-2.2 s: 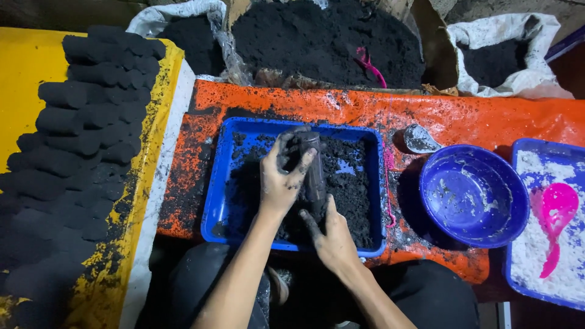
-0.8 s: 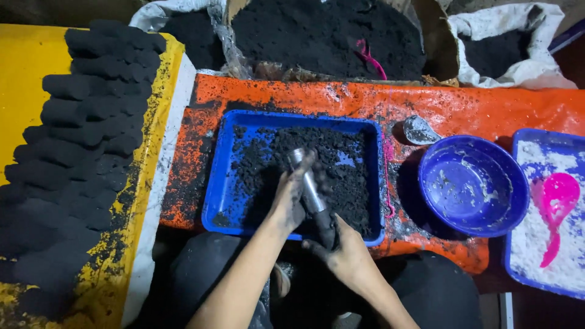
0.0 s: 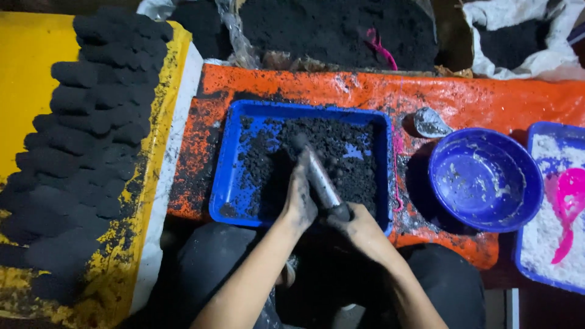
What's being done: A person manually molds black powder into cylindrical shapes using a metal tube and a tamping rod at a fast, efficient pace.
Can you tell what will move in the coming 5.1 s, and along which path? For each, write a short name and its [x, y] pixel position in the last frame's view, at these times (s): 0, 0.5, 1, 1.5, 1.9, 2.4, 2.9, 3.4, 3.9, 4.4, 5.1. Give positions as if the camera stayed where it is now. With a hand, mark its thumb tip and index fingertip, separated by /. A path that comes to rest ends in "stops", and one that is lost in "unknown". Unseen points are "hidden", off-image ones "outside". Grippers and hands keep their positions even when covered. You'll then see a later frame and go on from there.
shiny metal tube: [321, 179] [318, 168] [329, 199] [328, 199] [328, 198] [327, 198] [305, 183] [305, 175] [304, 168] stops
black tamping rod: [339, 214] [317, 215] [289, 230] [282, 228] [282, 227] [281, 226] [270, 218] [273, 209] [276, 200] stops
molded black cylinder: [300, 143] [321, 131] [364, 176] [364, 176] [365, 174] [364, 174] [371, 177] [342, 166] [282, 162] outside outside
left hand: [310, 136]/[317, 148] [333, 170]/[321, 172] [349, 212]/[338, 217] [342, 214]/[329, 218] [341, 214]/[331, 219] [342, 213]/[329, 219] [328, 194]/[309, 181] [338, 190]/[335, 146] [288, 173]/[280, 145] outside [32, 219]/outside
right hand: [324, 219]/[329, 219] [345, 197]/[342, 187] [349, 166]/[342, 165] [345, 171]/[345, 175] [345, 169]/[345, 175] [343, 174]/[343, 180] [370, 158]/[359, 163] [344, 160]/[352, 161] [355, 154]/[358, 148] [343, 174]/[343, 166] [341, 182]/[344, 179]

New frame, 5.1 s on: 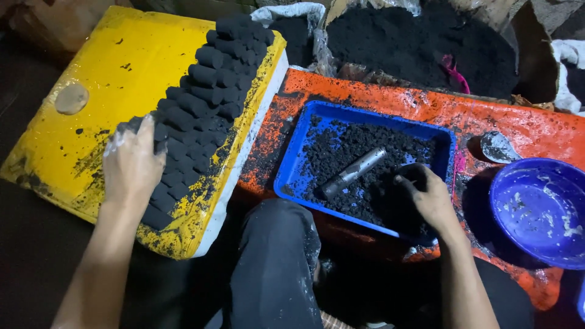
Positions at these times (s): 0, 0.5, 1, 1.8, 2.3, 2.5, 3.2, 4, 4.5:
shiny metal tube: [362, 165] [362, 165] [362, 165] [362, 165] [362, 165] [367, 163] [344, 145] [330, 131] [325, 126]
black tamping rod: [332, 187] [332, 187] [332, 187] [332, 187] [342, 187] [345, 187] [360, 187] [371, 177] [364, 177]
molded black cylinder: [149, 133] [154, 140] [161, 140] [188, 116] [188, 116] [188, 116] hidden hidden hidden
left hand: [165, 152]/[148, 115] [178, 157]/[167, 130] [182, 146]/[136, 125] [181, 143]/[146, 127] [358, 176]/[346, 148] [366, 177]/[358, 151] [349, 114]/[323, 116] [319, 97]/[311, 106] [312, 96]/[317, 105]
right hand: [397, 177]/[400, 176] [405, 179]/[407, 172] [400, 176]/[404, 170] [400, 178]/[416, 162] [393, 176]/[397, 171] [388, 177]/[391, 170] [360, 181]/[369, 170] [396, 185]/[390, 181] [389, 184]/[385, 183]

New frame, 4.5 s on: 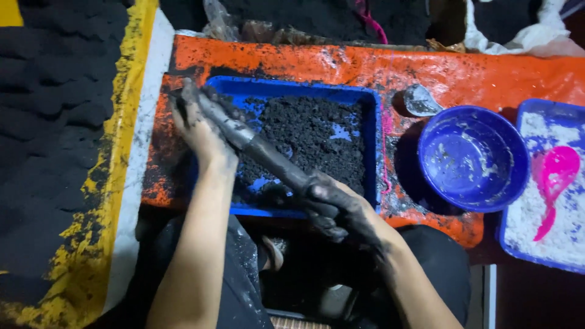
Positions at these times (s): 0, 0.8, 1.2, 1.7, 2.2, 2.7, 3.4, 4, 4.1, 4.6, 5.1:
shiny metal tube: [224, 121] [207, 127] [257, 130] [270, 129] [278, 130] [280, 132] [247, 109] [214, 108] [212, 110] [225, 108] [224, 105]
black tamping rod: [288, 174] [348, 164] [325, 125] stops
powder-coated pink scoop: [369, 20] [369, 20] [369, 20] [361, 9] [357, 1] outside outside [328, 121] [331, 112] [350, 3] [350, 21]
left hand: [192, 85]/[205, 96] [195, 79]/[188, 81] [270, 122]/[248, 98] [280, 113]/[261, 98] [282, 113]/[266, 98] [278, 113]/[265, 98] [250, 89]/[246, 88] [212, 76]/[205, 78] [208, 74]/[202, 76] [213, 89]/[185, 88] [221, 83]/[205, 69]
right hand: [312, 189]/[308, 189] [352, 197]/[372, 166] [378, 44]/[391, 52] [369, 25]/[381, 23] [381, 4]/[379, 6] [346, 3]/[346, 1] outside [373, 141]/[363, 101] [356, 106]/[360, 95] [359, 10]/[361, 12] [254, 187]/[253, 115]

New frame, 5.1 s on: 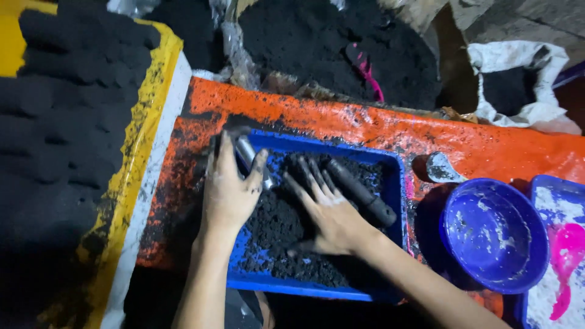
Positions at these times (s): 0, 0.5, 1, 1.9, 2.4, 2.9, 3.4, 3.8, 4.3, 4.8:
left hand: [268, 152]/[247, 132] [277, 161]/[272, 146] [288, 175]/[266, 150] [330, 224]/[335, 193] [332, 236]/[320, 197] [338, 226]/[304, 194] [327, 202]/[312, 189] [324, 210]/[311, 185] [368, 252]/[339, 213] [361, 220]/[354, 203]
right hand: [289, 263]/[289, 180] [308, 223]/[294, 192] [303, 217]/[313, 177] [375, 204]/[363, 189] [365, 234]/[363, 205] [324, 237]/[329, 191] [308, 203]/[308, 185] [309, 204]/[310, 180] [369, 267]/[360, 227] [399, 207]/[402, 198]

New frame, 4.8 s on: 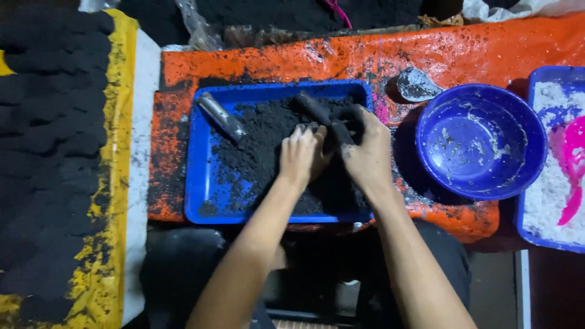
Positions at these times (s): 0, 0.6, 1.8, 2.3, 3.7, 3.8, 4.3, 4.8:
left hand: [331, 152]/[322, 137] [314, 147]/[297, 111] [323, 152]/[324, 153] [253, 175]/[207, 156] [305, 166]/[299, 134] [307, 173]/[300, 139] [354, 197]/[323, 169] [331, 181]/[326, 139]
right hand: [332, 124]/[333, 114] [338, 131]/[331, 126] [355, 114]/[349, 117] [339, 122]/[340, 119] [341, 146]/[326, 124] [341, 132]/[333, 120] [346, 117]/[343, 113] [347, 130]/[343, 123]

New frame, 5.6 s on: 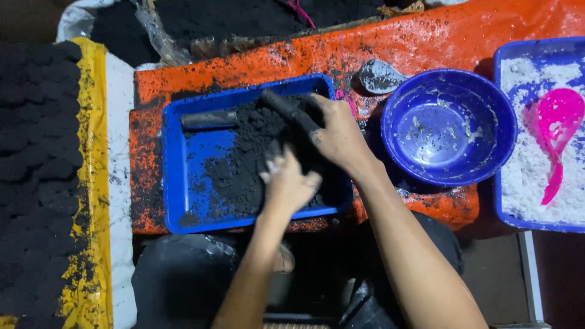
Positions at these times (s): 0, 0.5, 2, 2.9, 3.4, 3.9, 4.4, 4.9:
blue rectangular mixing tray: [256, 154] [256, 154] [254, 151] [248, 151] [244, 144] stops
left hand: [319, 173]/[286, 141] [315, 145]/[298, 126] [257, 188]/[235, 182] [277, 200]/[253, 174] [265, 182]/[238, 164] [238, 143]/[217, 131] [229, 137]/[237, 137] [224, 142]/[219, 141]
right hand: [300, 118]/[293, 111] [293, 125]/[287, 115] [310, 205]/[321, 180] [300, 197]/[300, 176] [284, 175]/[279, 158] [264, 192]/[262, 135] [259, 161]/[249, 118] [243, 138]/[246, 124]

